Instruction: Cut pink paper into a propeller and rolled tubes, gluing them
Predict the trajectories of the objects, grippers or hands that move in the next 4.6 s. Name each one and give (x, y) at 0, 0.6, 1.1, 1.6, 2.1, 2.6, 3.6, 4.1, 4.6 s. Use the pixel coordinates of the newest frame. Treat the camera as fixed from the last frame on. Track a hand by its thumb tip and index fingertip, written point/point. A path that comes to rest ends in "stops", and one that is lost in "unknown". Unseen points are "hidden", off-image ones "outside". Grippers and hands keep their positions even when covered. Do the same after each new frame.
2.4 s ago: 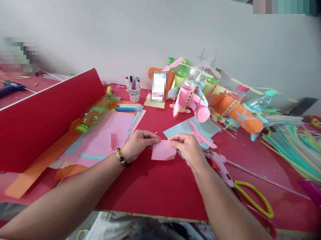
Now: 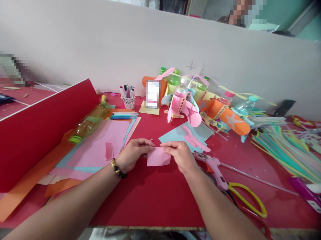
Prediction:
right hand: (163, 148)/(160, 145) (163, 151)/(161, 148) (162, 150)/(160, 148) (161, 150)/(161, 152) (164, 147)/(162, 144) (164, 149)/(163, 145) (161, 152)/(159, 148) (161, 150)/(163, 154) (161, 150)/(160, 150)

